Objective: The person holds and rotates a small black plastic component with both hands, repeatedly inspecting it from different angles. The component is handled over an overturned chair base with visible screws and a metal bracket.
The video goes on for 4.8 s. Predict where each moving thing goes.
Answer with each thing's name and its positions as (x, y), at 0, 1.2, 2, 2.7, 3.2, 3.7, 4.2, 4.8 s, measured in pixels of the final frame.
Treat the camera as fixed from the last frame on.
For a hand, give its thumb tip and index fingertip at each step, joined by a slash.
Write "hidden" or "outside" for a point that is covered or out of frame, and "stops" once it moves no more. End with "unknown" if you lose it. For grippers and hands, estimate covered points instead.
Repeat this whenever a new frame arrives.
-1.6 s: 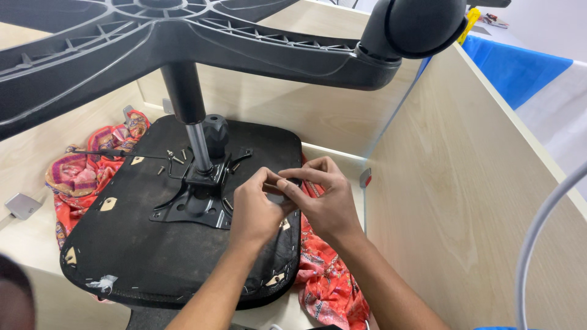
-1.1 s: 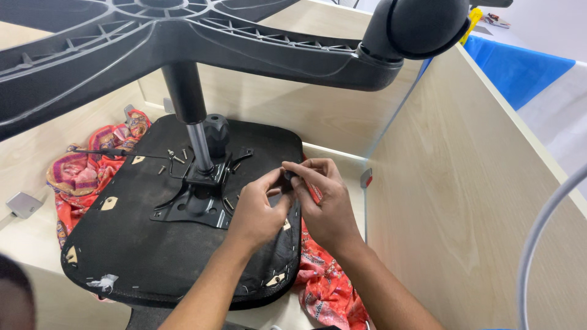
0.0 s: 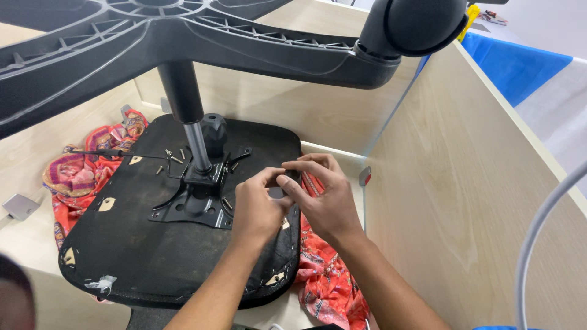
left hand: (293, 190)/(287, 172) (298, 186)/(293, 160) (298, 189)/(289, 165) (294, 192)/(284, 176) (290, 197)/(281, 180) (293, 195)/(282, 178) (295, 198)/(283, 176) (298, 186)/(292, 168)

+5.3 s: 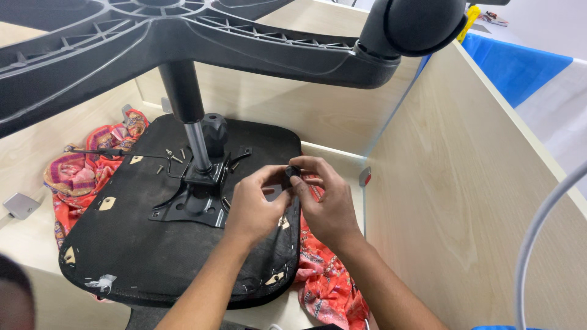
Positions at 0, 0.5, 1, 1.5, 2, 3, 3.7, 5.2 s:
left hand: (296, 187)/(292, 169) (296, 185)/(294, 162) (295, 186)/(290, 163) (296, 185)/(292, 161) (295, 190)/(295, 166) (298, 192)/(289, 173) (295, 185)/(289, 168) (294, 195)/(286, 158)

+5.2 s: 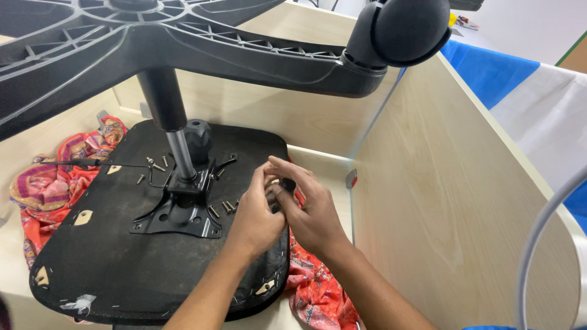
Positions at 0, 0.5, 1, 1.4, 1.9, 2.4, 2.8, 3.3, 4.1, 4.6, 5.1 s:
small black plastic component: (285, 186) (283, 181) (281, 181) (286, 183) (272, 186) (288, 180) (289, 182) (285, 188) (280, 182) (278, 185) (286, 184)
left hand: (287, 200)/(278, 163) (291, 200)/(276, 180) (287, 193)/(285, 170) (289, 197)/(277, 180) (266, 189)/(275, 162) (286, 195)/(286, 166) (288, 199)/(281, 178) (283, 201)/(272, 184) (284, 198)/(281, 176) stops
right hand: (277, 190)/(275, 160) (280, 185)/(285, 169) (281, 184)/(281, 169) (277, 188)/(281, 175) (276, 186)/(272, 171) (285, 179)/(288, 164) (285, 183)/(285, 168) (276, 192)/(279, 176) (278, 189)/(276, 171) (276, 189)/(277, 170) (282, 188)/(283, 171)

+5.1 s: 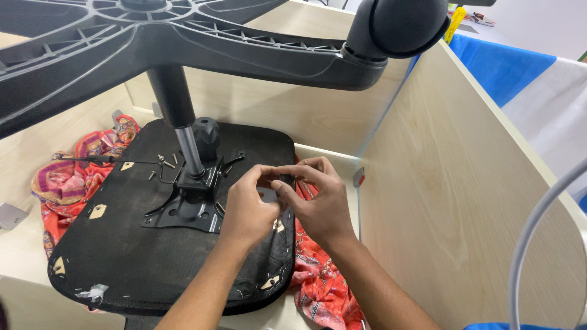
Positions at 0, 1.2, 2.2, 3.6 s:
right hand: (280, 184)/(281, 167) (284, 180)/(279, 165) (275, 188)/(270, 171) (281, 184)/(278, 166)

